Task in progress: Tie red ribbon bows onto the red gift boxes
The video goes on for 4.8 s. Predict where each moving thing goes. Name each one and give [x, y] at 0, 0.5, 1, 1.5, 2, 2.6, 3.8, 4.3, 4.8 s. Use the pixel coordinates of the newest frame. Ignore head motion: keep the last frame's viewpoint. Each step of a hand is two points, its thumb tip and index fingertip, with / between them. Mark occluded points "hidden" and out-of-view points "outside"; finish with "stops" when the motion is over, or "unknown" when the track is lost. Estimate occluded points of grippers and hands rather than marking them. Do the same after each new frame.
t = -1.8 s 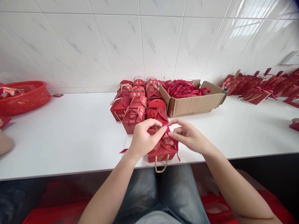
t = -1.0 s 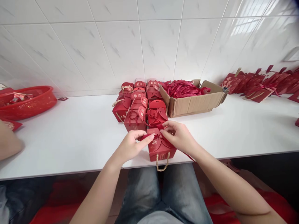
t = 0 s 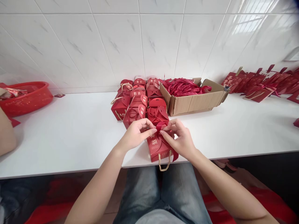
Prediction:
red satin ribbon: [160, 128] [160, 131] [161, 130] [162, 132] [162, 131] [164, 134] [162, 134] [164, 134] [163, 137]
left hand: [158, 130]/[154, 131] [158, 129]/[155, 129] [157, 128]/[157, 128] [159, 129]/[160, 129] [159, 136]/[159, 136] [160, 134]/[162, 134] [156, 132]/[160, 133] [151, 135]/[156, 136] [159, 134]/[158, 135]
right hand: [162, 133]/[168, 130] [162, 134]/[157, 132] [160, 130]/[160, 138] [160, 131]/[162, 139] [162, 132]/[158, 137] [168, 140]/[161, 135] [167, 134]/[161, 130] [173, 131]/[167, 133] [171, 138]/[168, 144]

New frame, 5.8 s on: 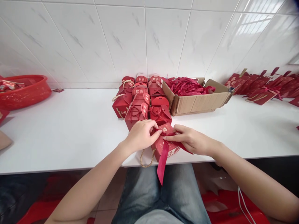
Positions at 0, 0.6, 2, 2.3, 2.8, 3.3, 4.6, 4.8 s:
red satin ribbon: [164, 139] [167, 133] stops
left hand: [161, 131]/[156, 133] [168, 130]/[160, 132] [171, 138]/[164, 131] [171, 134]/[164, 130] [172, 135]/[164, 131] [169, 133]/[165, 132] stops
right hand: [179, 138]/[163, 139] [177, 131]/[170, 129] [175, 134]/[175, 134] [174, 130]/[175, 136] [174, 132]/[168, 130] [178, 130]/[174, 134] [171, 132]/[172, 130] [174, 132]/[174, 129]

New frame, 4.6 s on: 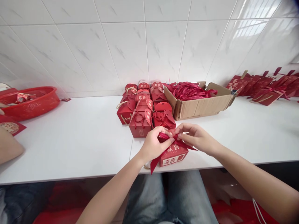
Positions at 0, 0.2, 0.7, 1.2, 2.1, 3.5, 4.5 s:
red gift box with gold rope handles: [173, 151] [173, 152] [174, 153] [174, 151] [175, 152] [175, 146] [235, 135]
red satin ribbon: [174, 138] [174, 139] [174, 139] [174, 140] [176, 140] [175, 138] [239, 126]
left hand: [174, 139]/[170, 138] [174, 140]/[170, 138] [175, 140]/[170, 140] [175, 140]/[170, 139] [174, 140]/[169, 140] [164, 162]/[164, 155] [168, 168]/[176, 155]
right hand: [177, 137]/[177, 135] [180, 137]/[179, 134] [175, 133]/[180, 131] [175, 139]/[180, 139] [178, 135]/[182, 141] [174, 164]/[185, 139] [233, 143]/[246, 131]

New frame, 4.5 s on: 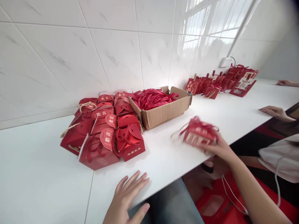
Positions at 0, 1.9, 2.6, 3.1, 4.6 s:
red gift box with red cord handles and cream label: [99, 149] [100, 185] [108, 182] [113, 177] [86, 164]
red gift box with petal flaps and red cord: [129, 141] [129, 141] [132, 142] [131, 148] [131, 148]
left hand: [144, 200]/[150, 179] [95, 208]/[66, 192] [95, 196]/[89, 191] [72, 207]/[74, 187] unknown
right hand: [200, 143]/[207, 128] [193, 141]/[191, 135] [121, 169]/[124, 169] [137, 171]/[141, 176] [106, 181]/[98, 167]

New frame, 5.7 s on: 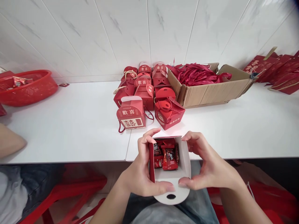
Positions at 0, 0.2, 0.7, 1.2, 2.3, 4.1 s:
red candy-filled box with round gold emblem: [168, 162] [169, 165] [169, 167] [167, 152] [182, 146] [260, 125]
left hand: [173, 192]/[157, 144] [174, 197]/[158, 145] [174, 194]/[154, 131] [158, 161]/[156, 127] [173, 150]/[172, 131] [176, 158]/[170, 129]
right hand: [180, 181]/[183, 144] [182, 182]/[184, 145] [183, 184]/[183, 144] [177, 158]/[168, 136] [187, 140]/[182, 128] [255, 125]/[273, 117]

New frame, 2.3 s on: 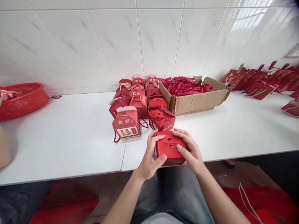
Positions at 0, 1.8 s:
red candy-filled box with round gold emblem: [171, 148] [235, 129]
left hand: [167, 155]/[165, 137] [170, 162]/[163, 136]
right hand: [178, 145]/[173, 134] [233, 128]/[246, 121]

